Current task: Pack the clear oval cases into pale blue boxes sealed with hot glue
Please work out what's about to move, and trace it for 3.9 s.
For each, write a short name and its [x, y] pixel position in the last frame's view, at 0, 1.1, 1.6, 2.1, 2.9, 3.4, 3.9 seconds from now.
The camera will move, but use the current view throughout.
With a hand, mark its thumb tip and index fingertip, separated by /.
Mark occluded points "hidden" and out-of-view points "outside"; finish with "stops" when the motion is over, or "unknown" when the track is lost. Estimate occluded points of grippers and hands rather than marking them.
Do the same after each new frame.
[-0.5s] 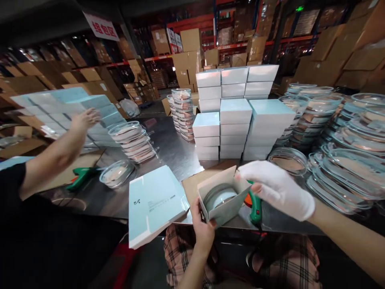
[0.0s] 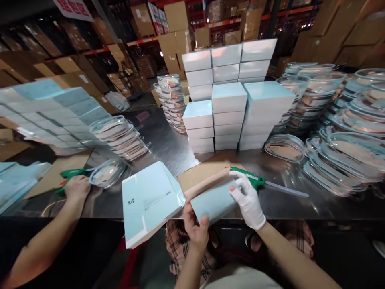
pale blue box: [214, 201] [226, 228] [231, 234] [224, 228] [230, 237] [225, 240] [214, 217]
green hot glue gun: [250, 179] [271, 181] [242, 224] [243, 204] [245, 178] stops
right hand: [230, 189]/[229, 189] [256, 196]/[257, 199] [240, 234]/[245, 234] unknown

